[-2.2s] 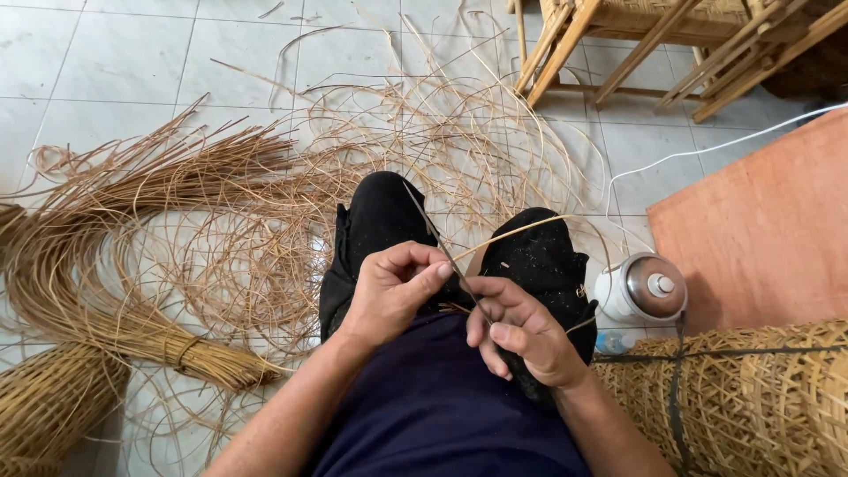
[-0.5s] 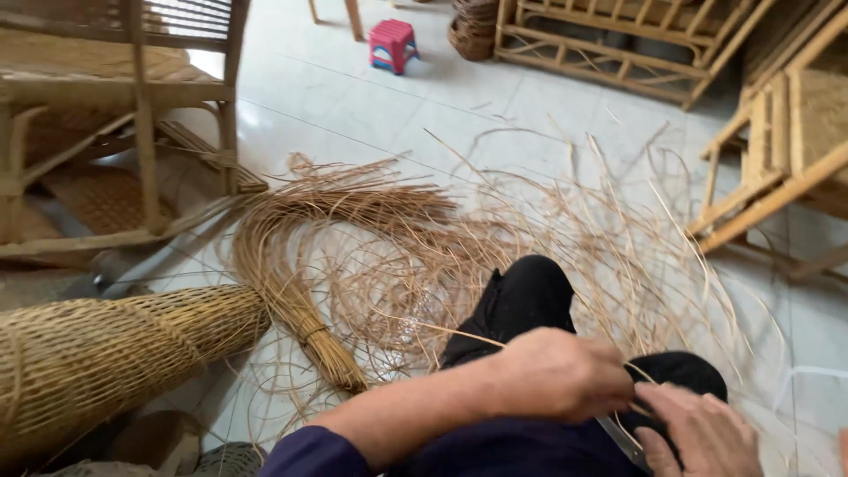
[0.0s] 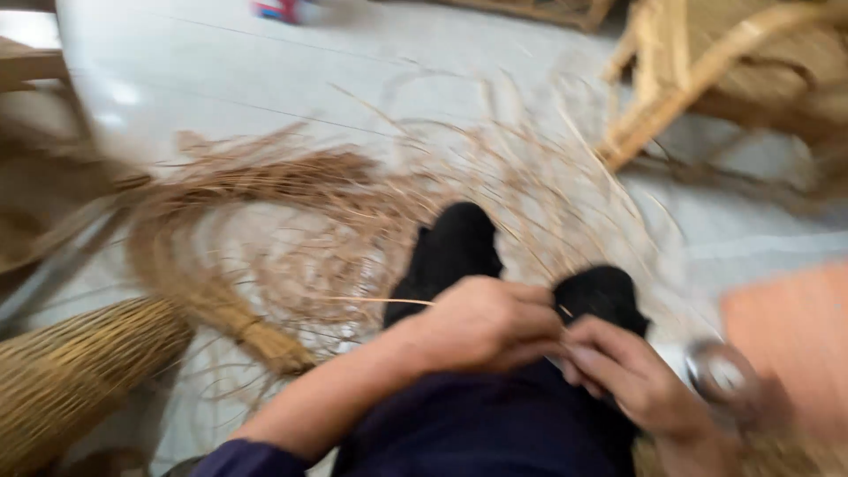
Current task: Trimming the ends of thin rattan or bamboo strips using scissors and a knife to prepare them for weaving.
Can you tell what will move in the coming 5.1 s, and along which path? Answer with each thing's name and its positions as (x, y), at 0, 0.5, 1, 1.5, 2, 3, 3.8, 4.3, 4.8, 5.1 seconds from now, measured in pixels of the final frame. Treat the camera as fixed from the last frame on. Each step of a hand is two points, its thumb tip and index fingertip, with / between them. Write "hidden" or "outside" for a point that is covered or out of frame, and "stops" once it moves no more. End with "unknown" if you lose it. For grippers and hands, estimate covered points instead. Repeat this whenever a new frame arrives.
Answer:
thin rattan strip: (510, 323) (583, 351) (588, 336) (579, 339) (568, 344) (571, 351) (551, 337) (562, 339) (561, 340) (584, 340)
left hand: (553, 348)/(542, 341) (573, 353)/(575, 346) (581, 334)/(581, 318) (574, 355)/(575, 337) (572, 342)/(564, 354) (558, 349)/(558, 371) (552, 344)/(531, 348) (568, 343)/(547, 348) (526, 333)/(519, 338) (591, 350)/(561, 353)
right hand: (580, 354)/(564, 359) (603, 367)/(585, 374) (599, 356)/(582, 357) (585, 353)/(570, 358) (575, 356)/(560, 360) (583, 349)/(579, 352) (562, 346)/(555, 342) (557, 353)/(565, 352) (592, 342)/(592, 349) (581, 350)/(584, 360)

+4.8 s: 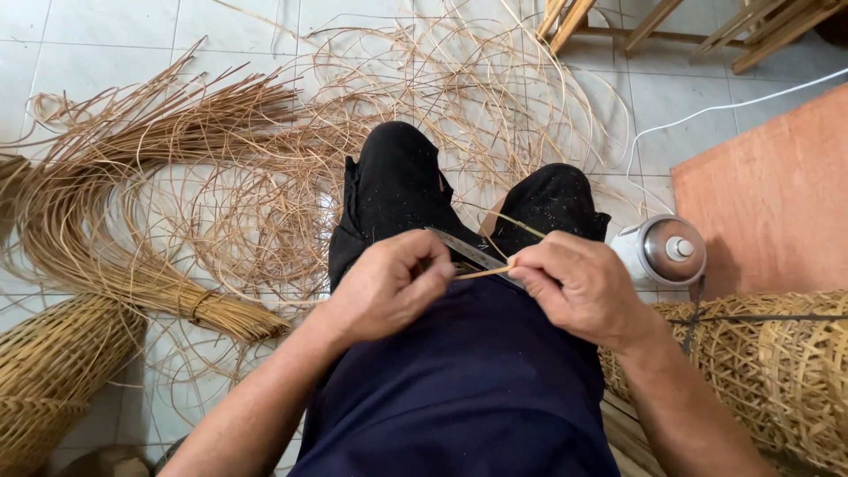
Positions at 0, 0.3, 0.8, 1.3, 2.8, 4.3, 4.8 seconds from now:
thin rattan strip: (482, 273) (503, 268) (491, 278) (477, 273) (666, 160) (537, 221) (507, 237)
left hand: (445, 276)/(441, 282) (509, 279)/(483, 288) (469, 256)/(465, 282) (458, 230)/(453, 259) (655, 176)/(629, 166) (532, 217)/(533, 221) (494, 207)/(488, 216)
right hand: (513, 268)/(515, 274) (503, 279)/(507, 289) (513, 273)/(517, 279) (498, 273)/(500, 261) (680, 165)/(688, 170) (538, 227)/(544, 243) (527, 236)/(526, 240)

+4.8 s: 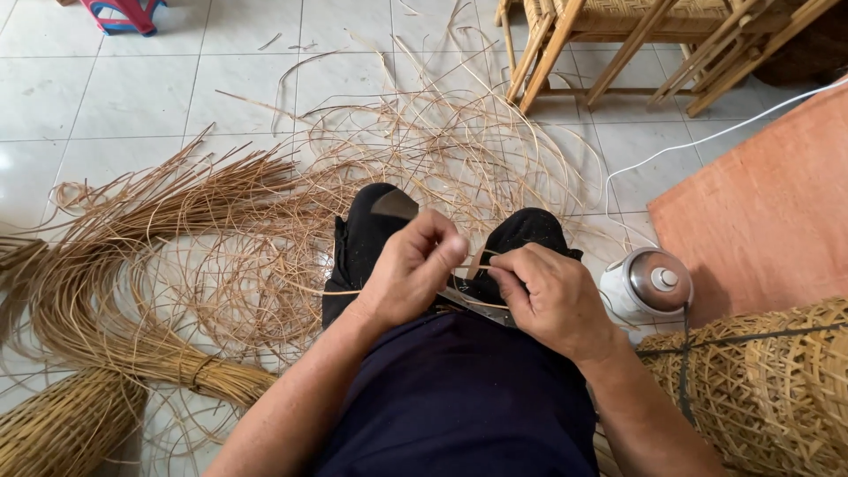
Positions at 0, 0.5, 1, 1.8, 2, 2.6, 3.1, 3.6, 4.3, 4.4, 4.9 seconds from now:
thin rattan strip: (477, 266) (476, 266) (464, 293) (469, 304) (473, 304) (468, 288) (469, 288) (455, 289) (449, 270) (456, 264) (481, 307)
left hand: (463, 241)/(460, 249) (473, 268)/(466, 275) (422, 248)/(439, 265) (443, 293)/(445, 320) (424, 300)/(430, 325) (452, 300)/(439, 306) (442, 258)/(456, 288) (454, 298)/(441, 282) (411, 279)/(412, 280) (411, 280)/(412, 281) (453, 308)/(453, 309)
right hand: (494, 264)/(494, 268) (479, 278)/(488, 285) (489, 290)/(495, 293) (495, 296)/(500, 309) (521, 291)/(519, 307) (488, 284)/(490, 281) (490, 283)/(491, 282) (486, 297)/(481, 293) (534, 280)/(525, 251) (525, 275)/(516, 260) (518, 298)/(525, 323)

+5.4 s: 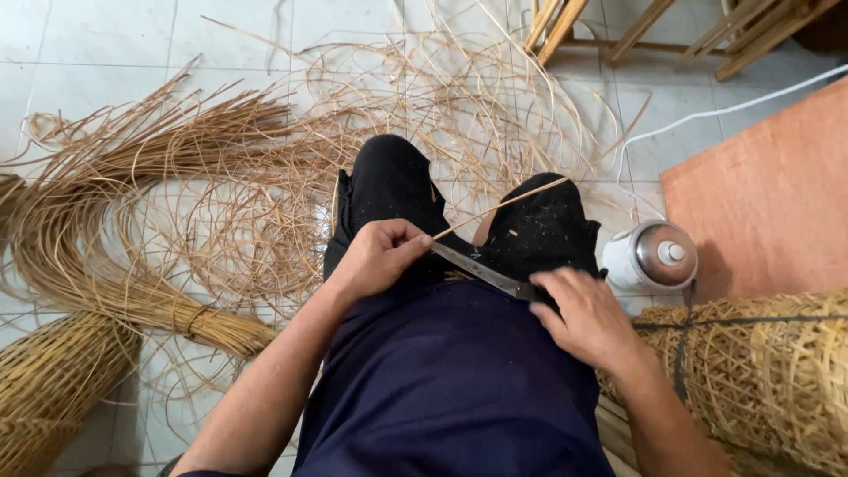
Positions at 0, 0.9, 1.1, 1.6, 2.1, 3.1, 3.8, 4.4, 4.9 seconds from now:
long knife with black handle: (511, 286) (494, 263) (499, 253) (501, 270) (537, 289) stops
thin rattan strip: (457, 227) (451, 205) (483, 245) (447, 211) (490, 246) (500, 299) (499, 291) (500, 304) (492, 263)
left hand: (425, 246)/(426, 250) (433, 219)/(437, 224) (468, 259)/(475, 262) (436, 225)/(444, 220) (458, 259)/(471, 256) (485, 299)/(502, 302) (485, 294)/(503, 292) (492, 304)/(504, 307) (481, 258)/(481, 248)
right hand: (536, 310)/(534, 280) (517, 308)/(510, 276) (513, 294)/(506, 264) (512, 304)/(502, 274) (539, 302)/(532, 272) (517, 286)/(507, 295) (514, 280)/(503, 272) (513, 291)/(495, 294) (510, 270)/(492, 274)

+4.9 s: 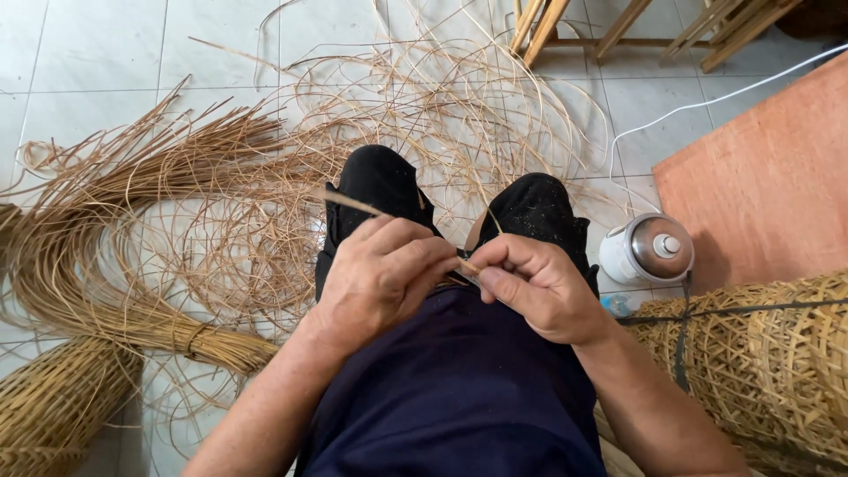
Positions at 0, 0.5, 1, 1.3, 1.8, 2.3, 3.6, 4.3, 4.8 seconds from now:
thin rattan strip: (466, 266) (461, 266) (471, 274) (449, 262) (443, 248) (450, 268) (461, 275) (459, 288) (453, 293)
left hand: (454, 262)/(454, 252) (457, 274)/(460, 264) (468, 267)/(464, 263) (411, 225)/(427, 234) (338, 193)/(356, 210) (376, 221)/(390, 215) (453, 287)/(455, 290) (454, 296)/(452, 300) (440, 309)/(441, 316)
right hand: (486, 272)/(468, 277) (472, 278)/(453, 279) (482, 277)/(459, 274) (481, 271)/(460, 270) (508, 253)/(496, 253) (459, 290)/(465, 292) (468, 267)/(460, 260) (467, 295)/(456, 281) (466, 280)/(458, 290)

